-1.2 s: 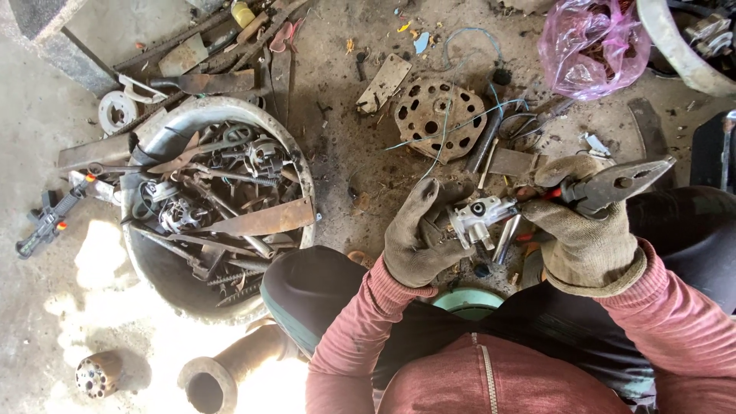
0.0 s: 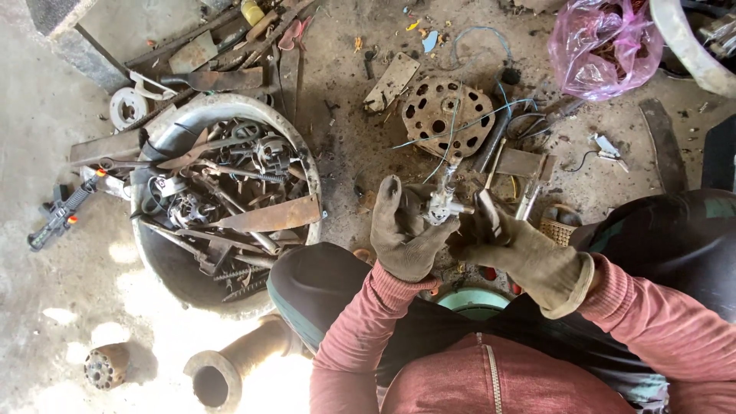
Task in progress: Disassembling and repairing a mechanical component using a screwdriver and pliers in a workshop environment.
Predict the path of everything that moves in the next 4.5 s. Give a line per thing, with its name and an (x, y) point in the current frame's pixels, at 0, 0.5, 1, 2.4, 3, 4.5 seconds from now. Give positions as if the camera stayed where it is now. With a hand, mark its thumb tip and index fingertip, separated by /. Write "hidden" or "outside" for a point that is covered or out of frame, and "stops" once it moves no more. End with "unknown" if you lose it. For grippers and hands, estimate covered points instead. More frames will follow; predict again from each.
small silver metal component: (444, 202) (459, 198) (464, 194) (459, 205) (479, 208) (402, 162)
red-handled pliers: (493, 223) (513, 211) (507, 203) (516, 184) (549, 154) (362, 125)
dark steel rod tool: (492, 140) (492, 140) (492, 140) (492, 140) (492, 140) (438, 197)
left hand: (456, 226)/(395, 181) (460, 217)/(423, 201) (453, 216)/(441, 203) (451, 210)/(397, 164) (471, 230)/(462, 176) (404, 168)/(398, 160)
right hand: (463, 261)/(461, 234) (482, 239)/(480, 207) (486, 229)/(489, 185) (494, 218)/(476, 192) (500, 197)/(499, 177) (465, 228)/(465, 231)

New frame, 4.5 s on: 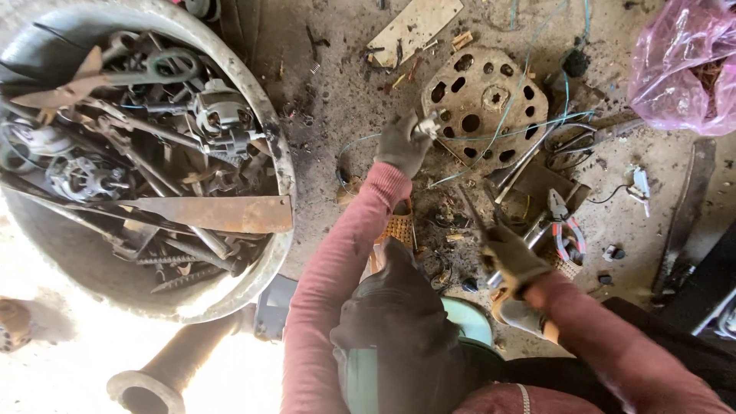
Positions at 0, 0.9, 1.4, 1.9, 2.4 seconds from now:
dark steel rod tool: (476, 219) (475, 145) (464, 154) (472, 151) (480, 148)
left hand: (430, 139)/(422, 119) (439, 138)/(433, 119) (435, 148)/(425, 124) (435, 148)/(426, 145) (440, 153)/(430, 152)
right hand: (479, 247)/(476, 247) (489, 171)/(493, 170) (485, 171)/(495, 170) (489, 167)/(511, 156) (486, 176)/(502, 183)

